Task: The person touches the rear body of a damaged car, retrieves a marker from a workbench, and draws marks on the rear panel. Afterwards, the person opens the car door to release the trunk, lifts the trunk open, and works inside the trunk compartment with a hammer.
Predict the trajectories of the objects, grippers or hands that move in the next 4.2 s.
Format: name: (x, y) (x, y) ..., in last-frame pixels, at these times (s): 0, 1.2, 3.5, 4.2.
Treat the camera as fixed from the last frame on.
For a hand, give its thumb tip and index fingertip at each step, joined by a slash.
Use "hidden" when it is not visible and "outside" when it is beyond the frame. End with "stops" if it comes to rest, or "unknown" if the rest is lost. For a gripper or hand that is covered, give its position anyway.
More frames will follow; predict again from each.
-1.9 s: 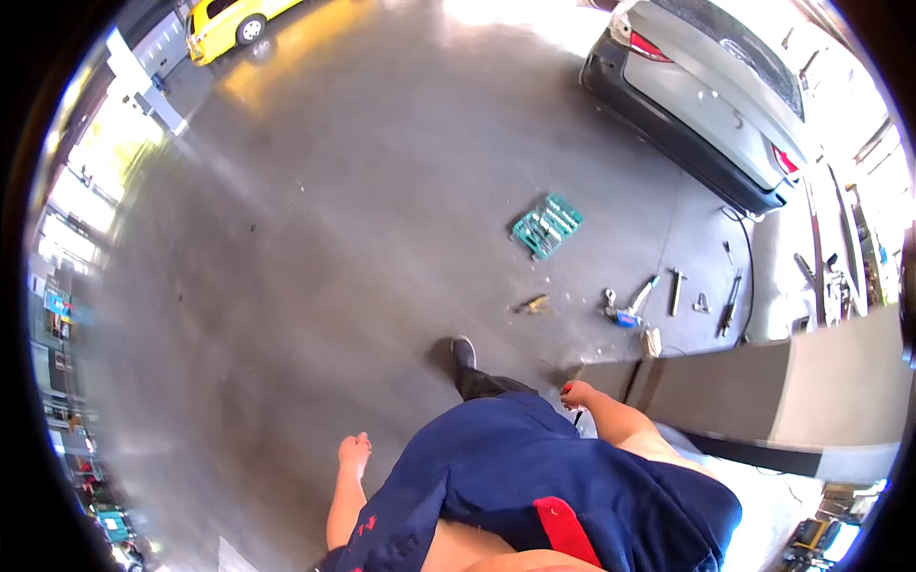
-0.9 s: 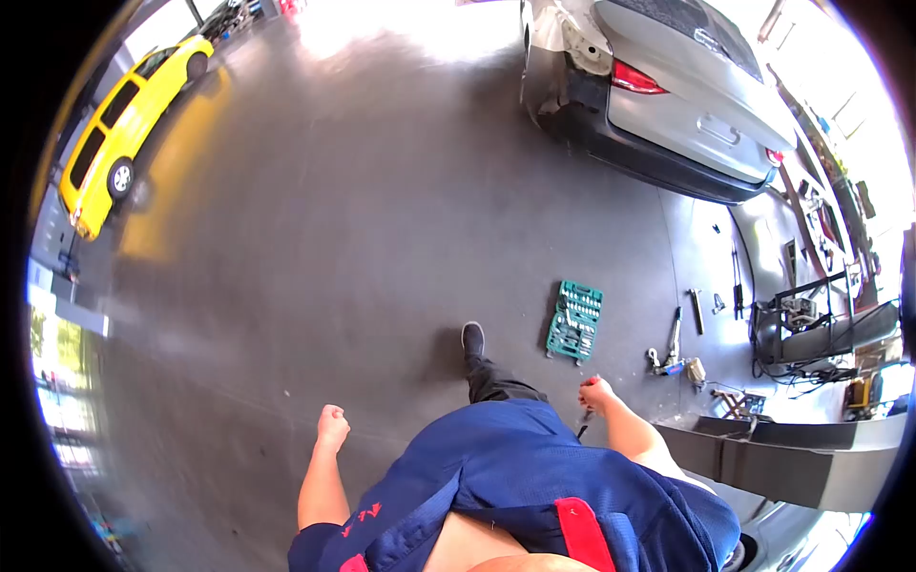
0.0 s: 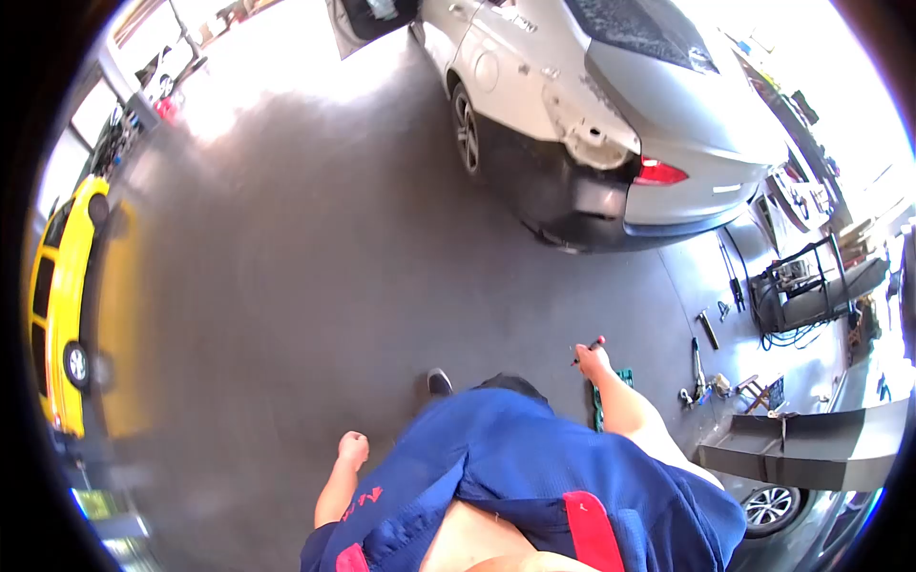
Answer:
black marker with red ends: (588, 350) (540, 134) hidden (466, 129)
left hand: (364, 439)/(367, 444) (528, 34)/(531, 37) unknown
right hand: (575, 346)/(580, 355) (542, 123)/(540, 124) unknown

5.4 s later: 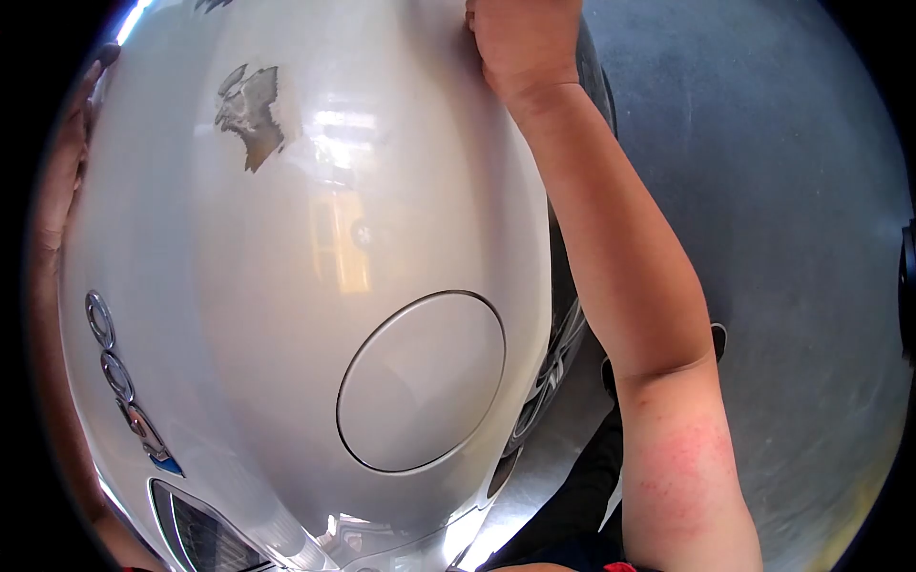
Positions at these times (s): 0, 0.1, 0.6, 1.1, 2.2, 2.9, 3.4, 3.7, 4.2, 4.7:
black marker with red ends: hidden hidden hidden hidden (857, 474) outside outside outside outside outside
right hand: outside outside outside outside (847, 457)/(847, 458) outside outside outside outside outside

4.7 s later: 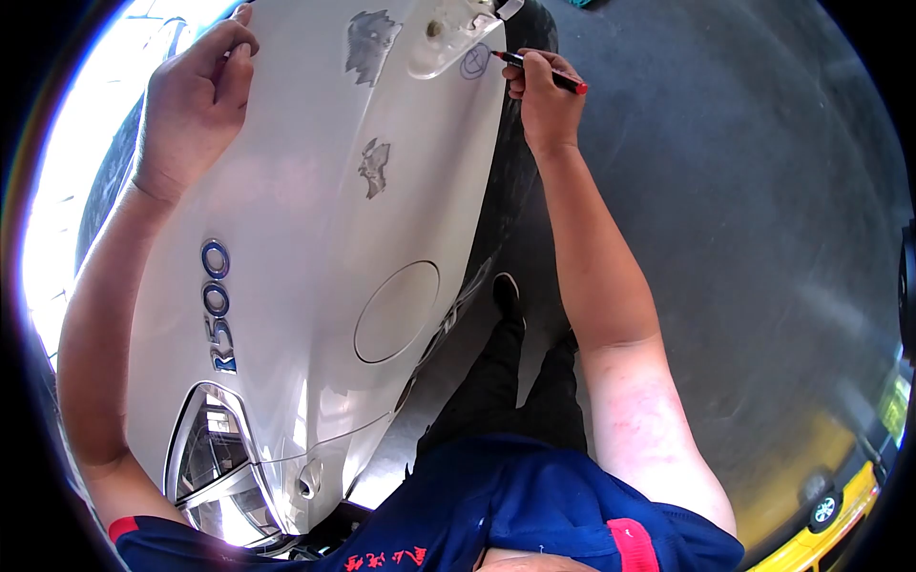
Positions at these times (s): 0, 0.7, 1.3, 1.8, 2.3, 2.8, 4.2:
black marker with red ends: (540, 71) (622, 112) (778, 145) (869, 193) hidden hidden hidden
left hand: (242, 49)/(249, 49) (239, 47)/(238, 46) (229, 36)/(230, 34) (735, 54)/(748, 68) unknown
right hand: (532, 57)/(522, 57) (615, 99)/(603, 96) (708, 471)/(703, 479) (871, 217)/(868, 201) unknown

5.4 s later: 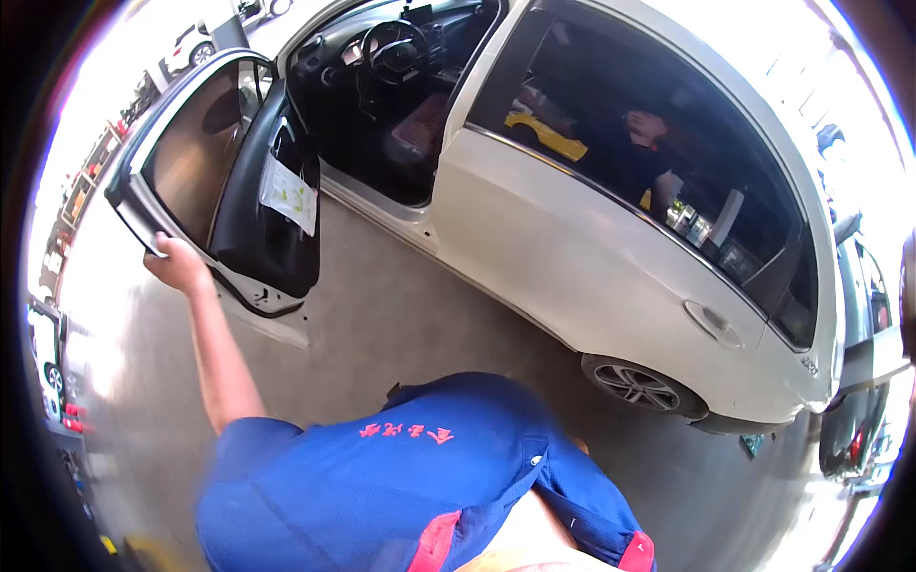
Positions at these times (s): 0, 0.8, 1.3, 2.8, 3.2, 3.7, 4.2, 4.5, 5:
black marker with red ends: hidden hidden hidden (487, 553) (576, 560) hidden hidden hidden (750, 527)
white hinged driver's door: (229, 183) (333, 133) (382, 116) stops
left hand: (159, 236)/(159, 249) (404, 109)/(377, 99) (458, 178)/(452, 169) (455, 357)/(452, 356) (552, 413)/(546, 414) (646, 419)/(641, 414) (729, 462)/(723, 461) (732, 455)/(726, 454) (764, 450)/(759, 449)
right hand: (563, 441)/(559, 442) (542, 533)/(537, 532) (542, 501)/(538, 497) (511, 553)/(509, 548) (577, 560)/(576, 554) outside (664, 562)/(661, 559) (705, 564)/(703, 562) (752, 529)/(750, 528)

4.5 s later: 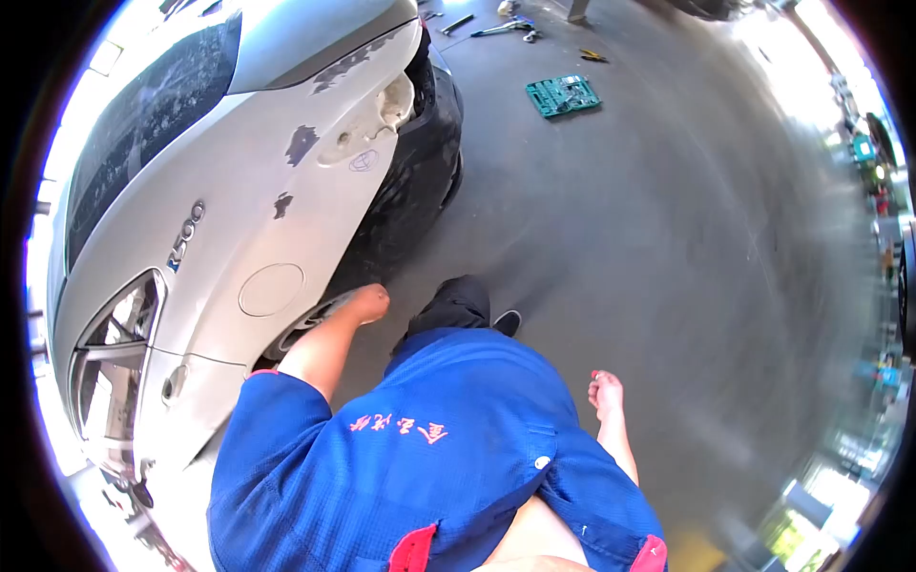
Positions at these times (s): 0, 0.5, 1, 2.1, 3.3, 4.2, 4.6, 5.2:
black marker with red ends: hidden (635, 241) (643, 125) hidden (298, 443) (226, 446) (282, 468) (294, 523)
left hand: (386, 301)/(387, 302) (464, 185)/(464, 189) (484, 247)/(487, 254) (606, 406)/(602, 402) (460, 496)/(465, 491) (225, 510)/(226, 507) (159, 468)/(153, 466) (157, 463)/(160, 459)
right hand: (599, 376)/(595, 374) (641, 240)/(637, 240) (640, 121)/(637, 124) (562, 192)/(564, 195) (303, 439)/(305, 442) (231, 451)/(231, 444) (286, 476)/(287, 475) (297, 531)/(297, 527)

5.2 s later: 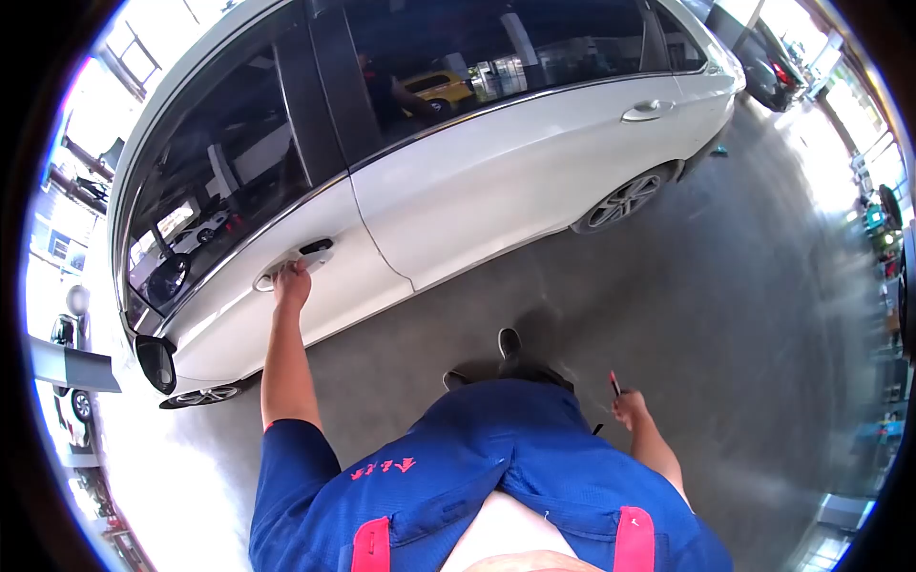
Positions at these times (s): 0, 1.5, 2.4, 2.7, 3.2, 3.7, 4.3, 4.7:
black marker with red ends: (617, 388) (357, 157) (371, 148) (388, 147) hidden hidden (388, 139) (362, 147)
white hinged driver's door: (265, 243) (239, 393) stops
white sliding car door: (508, 122) (452, 133) (460, 164) (476, 184) (510, 204) (514, 204) (475, 166) (452, 135)
left hand: (298, 261)/(296, 266) (251, 297)/(252, 299) (225, 283)/(220, 276) (216, 283)/(210, 271) (211, 281)/(207, 268) (208, 283)/(205, 270) (302, 326)/(302, 329) (395, 399)/(404, 403)
right hand: (617, 403)/(612, 399) (350, 167)/(351, 170) (366, 152)/(370, 159) (387, 146)/(388, 154) (435, 143)/(435, 144) (436, 144)/(439, 141) (385, 145)/(388, 151) (357, 158)/(358, 163)

